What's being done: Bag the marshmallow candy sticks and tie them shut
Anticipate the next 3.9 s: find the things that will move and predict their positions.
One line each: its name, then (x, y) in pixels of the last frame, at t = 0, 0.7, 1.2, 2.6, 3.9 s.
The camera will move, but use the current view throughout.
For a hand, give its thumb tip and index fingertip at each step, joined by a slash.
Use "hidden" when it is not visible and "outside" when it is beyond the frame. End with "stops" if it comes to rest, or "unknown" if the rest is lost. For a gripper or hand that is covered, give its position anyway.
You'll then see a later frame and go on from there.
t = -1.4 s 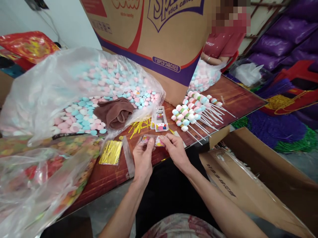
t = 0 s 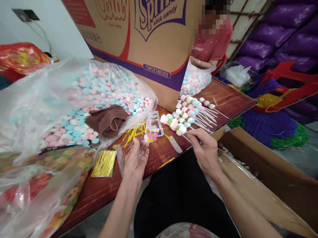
clear printed candy bag: (146, 139) (147, 144) (146, 145) (148, 146) (152, 143)
marshmallow candy stick: (175, 126) (168, 147) (162, 148) (160, 154) (158, 149)
left hand: (137, 136)/(139, 140) (146, 137)/(145, 141) (144, 138)/(144, 141) (148, 141)/(149, 140) (157, 143)/(159, 144)
right hand: (190, 134)/(185, 135) (185, 150)/(181, 153) (177, 155)/(174, 160) (171, 161)/(172, 168) (170, 160)/(165, 163)

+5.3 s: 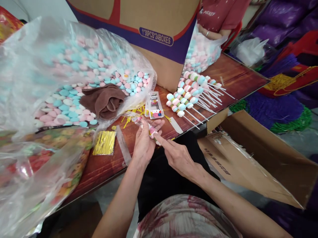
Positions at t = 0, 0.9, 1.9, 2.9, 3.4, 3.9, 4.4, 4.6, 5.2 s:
clear printed candy bag: (146, 126) (147, 128) (153, 124) (153, 123) (151, 121) (151, 123) (151, 125) (151, 125) (152, 121)
marshmallow candy stick: (153, 133) (153, 135) (159, 131) (159, 128) (157, 127) (158, 129) (156, 130) (156, 131) (157, 128)
left hand: (146, 117)/(153, 121) (148, 118)/(154, 123) (152, 119)/(157, 120) (156, 122)/(164, 124) (160, 121)/(169, 125) (152, 117)/(156, 119) (152, 119)/(157, 120) (149, 119)/(156, 121) (161, 118)/(162, 121)
right hand: (167, 147)/(154, 135) (165, 147)/(154, 136) (169, 138)/(163, 130) (170, 137)/(161, 126) (168, 135)/(159, 124) (169, 137)/(163, 123) (167, 143)/(155, 132) (168, 142)/(157, 131) (166, 140)/(159, 128)

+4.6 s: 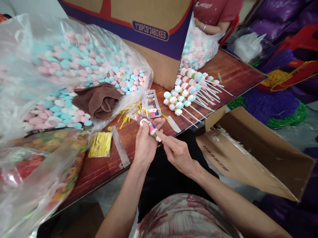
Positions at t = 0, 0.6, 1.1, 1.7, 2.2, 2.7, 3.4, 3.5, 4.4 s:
clear printed candy bag: (147, 125) (149, 121) (152, 115) (149, 123) (151, 120) (147, 120) (144, 124) stops
marshmallow candy stick: (153, 132) (154, 128) (157, 121) (154, 127) (156, 124) (151, 126) (150, 127) (149, 127) (149, 125)
left hand: (145, 119)/(152, 121) (158, 118)/(159, 121) (146, 111)/(159, 113) (149, 115)/(151, 118) (155, 117)/(156, 120) (151, 117)/(157, 119) (143, 114)/(150, 119) (145, 115)/(152, 119) (150, 118)/(157, 120)
right hand: (165, 142)/(154, 132) (163, 140)/(155, 128) (166, 131)/(159, 119) (169, 140)/(153, 132) (167, 138)/(153, 129) (164, 139)/(156, 128) (164, 135)/(160, 133) (164, 136)/(161, 138) (163, 134)/(158, 134)

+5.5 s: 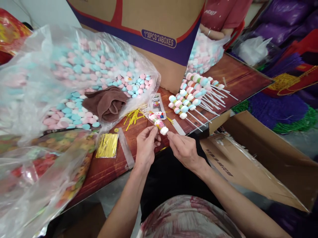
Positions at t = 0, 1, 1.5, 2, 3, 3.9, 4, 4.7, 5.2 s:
clear printed candy bag: (155, 120) (155, 123) (155, 123) (153, 123) (152, 124) (149, 123) (149, 123) (149, 125) (147, 126)
marshmallow candy stick: (158, 124) (159, 125) (158, 125) (155, 126) (154, 127) (151, 126) (151, 125) (152, 128) (150, 129)
left hand: (161, 126)/(159, 128) (164, 132)/(161, 136) (153, 120)/(158, 124) (154, 120)/(157, 120) (149, 120)/(160, 122) (156, 121)/(160, 124) (162, 124)/(164, 126) (155, 130)/(158, 129) (151, 135)/(155, 132)
right hand: (171, 138)/(166, 133) (170, 138)/(166, 135) (170, 138)/(165, 133) (168, 140)/(161, 129) (168, 139)/(163, 132) (165, 143)/(158, 134) (164, 141)/(157, 132) (163, 141)/(163, 143) (163, 142)/(164, 147)

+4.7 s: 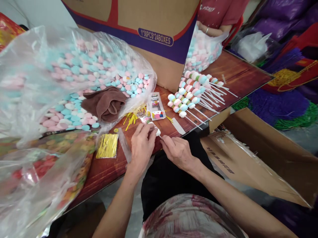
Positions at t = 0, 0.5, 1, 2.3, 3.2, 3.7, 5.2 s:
clear printed candy bag: (148, 124) (147, 126) (147, 126) (142, 128) (124, 128) (141, 122) (164, 120)
marshmallow candy stick: (151, 128) (150, 129) (149, 129) (142, 128) (125, 130) (141, 124) (163, 123)
gold twist tie: (169, 119) (169, 119) (169, 119) (169, 119) (169, 119) (168, 118) (161, 137)
left hand: (155, 129)/(158, 129) (150, 135)/(155, 132) (148, 137)/(151, 135) (157, 131)/(160, 131) (133, 143)/(134, 148) (145, 135)/(141, 139) (164, 134)/(161, 136)
right hand: (162, 141)/(163, 143) (162, 141)/(164, 146) (160, 142)/(161, 146) (160, 144)/(163, 153) (152, 142)/(152, 151) (175, 121)/(172, 123) (162, 135)/(164, 137)

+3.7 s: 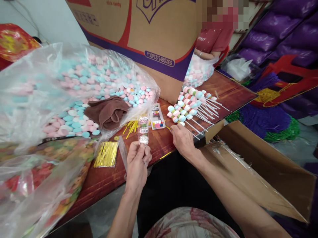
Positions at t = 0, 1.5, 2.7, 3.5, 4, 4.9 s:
clear printed candy bag: (144, 130) (165, 130) (160, 128) (227, 126) hidden hidden
marshmallow candy stick: (144, 132) (165, 132) (161, 130) (227, 128) hidden hidden
gold twist tie: (168, 128) (163, 146) (166, 146) (221, 143) hidden hidden
clear printed candy bag: (157, 117) (157, 117) (157, 117) (157, 117) (160, 117) (160, 138)
left hand: (148, 143)/(143, 147) (165, 142)/(162, 145) (158, 134)/(168, 136) (171, 124)/(172, 123) (158, 114)/(158, 116) (160, 136)/(156, 134)
right hand: (175, 130)/(172, 132) (164, 143)/(166, 146) (172, 142)/(168, 146) (222, 147)/(217, 148) (198, 137)/(193, 136) (166, 137)/(168, 146)

